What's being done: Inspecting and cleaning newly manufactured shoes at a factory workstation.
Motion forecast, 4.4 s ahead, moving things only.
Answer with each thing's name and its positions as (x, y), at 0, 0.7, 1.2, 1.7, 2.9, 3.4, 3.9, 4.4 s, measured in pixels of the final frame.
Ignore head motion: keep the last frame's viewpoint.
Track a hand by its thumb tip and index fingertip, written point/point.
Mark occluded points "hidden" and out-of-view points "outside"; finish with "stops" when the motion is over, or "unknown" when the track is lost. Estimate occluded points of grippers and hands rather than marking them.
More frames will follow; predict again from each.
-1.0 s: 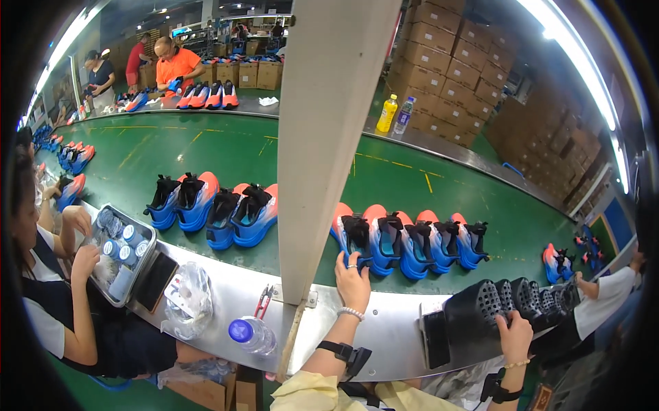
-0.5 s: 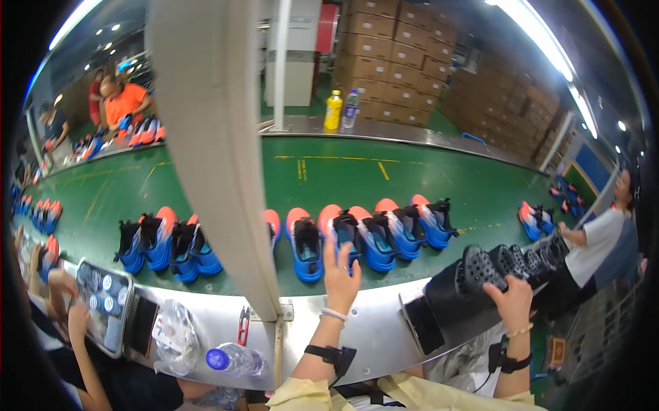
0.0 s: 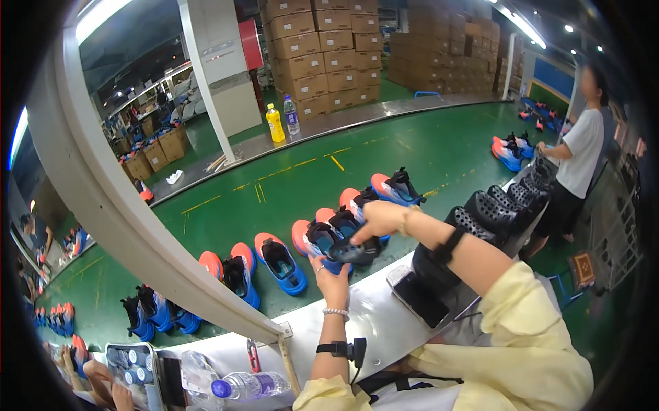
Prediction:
black perforated shoe insert: (472, 225) (472, 225) (472, 225) (472, 225) (348, 241) (332, 240) hidden hidden
blue and coral sneaker: (319, 245) (312, 252) (307, 254) (306, 257) (298, 260) stops
blue and coral sneaker: (343, 225) (343, 225) (343, 225) (343, 225) (340, 247) (334, 249) stops
left hand: (346, 264)/(330, 256) (344, 271)/(328, 261) (297, 267)/(288, 253) (311, 259)/(288, 239) (364, 266)/(354, 260) (360, 267)/(349, 261) (358, 269)/(345, 262) (353, 267)/(342, 260)
right hand: (356, 242)/(378, 232) (317, 245)/(319, 246) (426, 245)/(420, 233) (480, 242)/(491, 227) (349, 243)/(360, 233) (336, 250)/(345, 242) (338, 248)/(339, 245) (335, 255)/(338, 247)

